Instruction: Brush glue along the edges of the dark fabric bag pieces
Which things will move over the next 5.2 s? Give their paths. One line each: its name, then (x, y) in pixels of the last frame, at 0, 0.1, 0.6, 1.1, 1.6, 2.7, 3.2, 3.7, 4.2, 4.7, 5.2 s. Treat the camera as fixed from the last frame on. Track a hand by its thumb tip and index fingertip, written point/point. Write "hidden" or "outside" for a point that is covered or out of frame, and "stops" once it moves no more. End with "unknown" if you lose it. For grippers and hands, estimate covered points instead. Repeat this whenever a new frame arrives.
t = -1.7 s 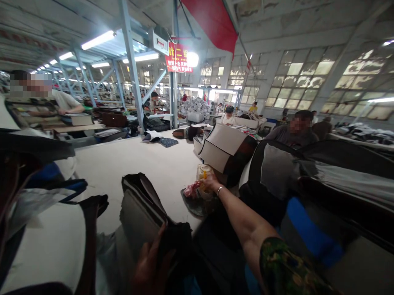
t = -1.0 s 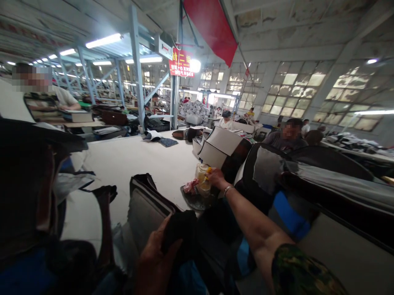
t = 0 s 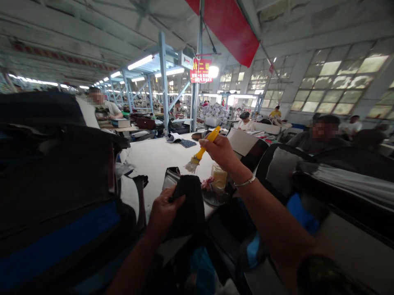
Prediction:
yellow-handled glue brush: (204, 148) (201, 148) (189, 165) (209, 160) (214, 164) (221, 151) (210, 195) (232, 175) (220, 176) (245, 148) (216, 182)
black and brown fabric bag piece: (183, 203) (183, 200) (185, 210) (185, 210) (185, 214) (189, 209) (185, 226) (201, 223) (203, 221) (208, 199) (188, 220)
left hand: (186, 194)/(182, 184) (187, 196)/(182, 185) (188, 205)/(185, 193) (185, 204)/(182, 193) (185, 206)/(186, 197) (184, 199)/(186, 196) (181, 210)/(179, 199) (195, 201)/(193, 192) (193, 197)/(190, 188) (194, 174)/(194, 169) (181, 243)/(191, 233)
right hand: (200, 139)/(202, 145) (197, 143)/(199, 148) (187, 157)/(196, 164) (203, 155)/(207, 164) (210, 157)/(213, 165) (224, 144)/(226, 156) (216, 186)/(219, 199) (239, 165)/(234, 171) (223, 165)/(223, 176) (256, 143)/(250, 153) (222, 180)/(218, 183)

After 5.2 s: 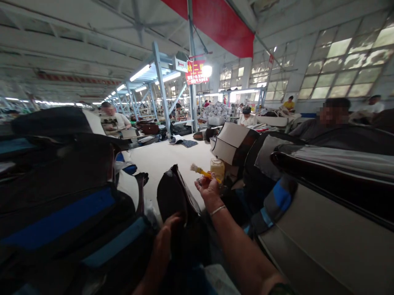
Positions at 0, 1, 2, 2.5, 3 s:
yellow-handled glue brush: (206, 174) (188, 170) (199, 178) (194, 178) (196, 190)
black and brown fabric bag piece: (177, 206) (165, 219) (169, 220) (171, 218) (175, 218)
left hand: (168, 224)/(182, 218) (173, 216)/(177, 212) (182, 224)/(189, 215) (180, 216)/(185, 209) (167, 187)/(159, 181)
right hand: (212, 171)/(208, 174) (181, 163)/(186, 171) (190, 178)/(197, 186) (189, 177)/(197, 182) (197, 178)/(200, 185)

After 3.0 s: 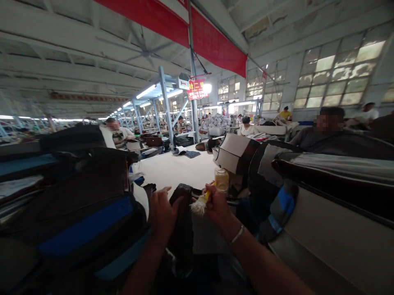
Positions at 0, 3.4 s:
yellow-handled glue brush: (206, 197) (252, 200)
black and brown fabric bag piece: (190, 223) (209, 164)
left hand: (179, 195)/(171, 190) (207, 180)/(204, 179)
right hand: (206, 186)/(209, 192) (257, 210)/(253, 201)

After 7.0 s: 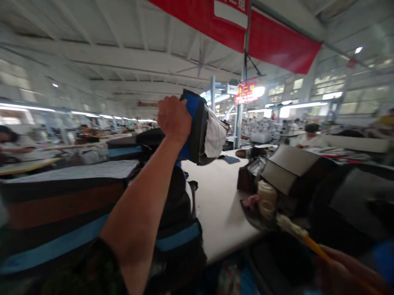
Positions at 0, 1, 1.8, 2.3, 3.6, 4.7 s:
yellow-handled glue brush: hidden (262, 192) (260, 182) (259, 173) (251, 177) (260, 192)
black bag piece with blue stripe: (200, 131) (213, 200) (214, 200) (215, 201) (219, 207) (223, 208)
left hand: (181, 102)/(173, 106) (224, 208)/(224, 206) (223, 199)/(225, 198) (224, 196)/(227, 193) (226, 204)/(230, 202) (219, 187)/(219, 186)

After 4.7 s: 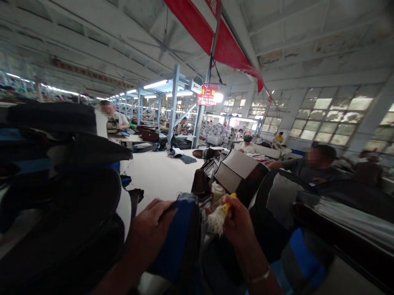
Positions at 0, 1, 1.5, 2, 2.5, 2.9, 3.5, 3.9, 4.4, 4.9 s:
yellow-handled glue brush: (224, 211) (200, 188) (225, 176) (224, 186) (222, 197) (204, 200) (203, 201) (190, 201) (209, 193) (205, 229)
black bag piece with blue stripe: (179, 238) (188, 242) (187, 220) (171, 215) (171, 223) (177, 244) (173, 242) (174, 240) (172, 241) (176, 250)
left hand: (175, 209)/(176, 205) (176, 210)/(179, 205) (181, 194)/(184, 192) (180, 223)/(178, 217) (186, 234)/(191, 227) (179, 232)/(182, 236) (173, 233)/(178, 232) (182, 245)/(188, 237) (178, 242)/(184, 235) (170, 225)/(172, 218)
right hand: (228, 194)/(226, 203) (202, 182)/(201, 187) (230, 171)/(227, 180) unknown

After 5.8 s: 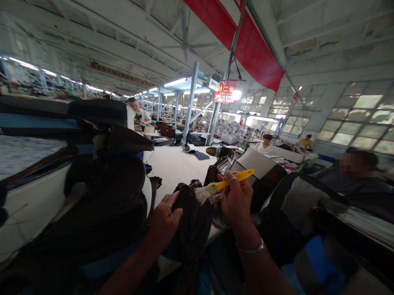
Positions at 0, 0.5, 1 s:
yellow-handled glue brush: (223, 184) (202, 176) (277, 204)
left hand: (180, 208)/(183, 191) (181, 209)/(185, 193) (188, 197)/(183, 196)
right hand: (226, 173)/(226, 181) (206, 167)/(207, 175) (281, 194)/(278, 200)

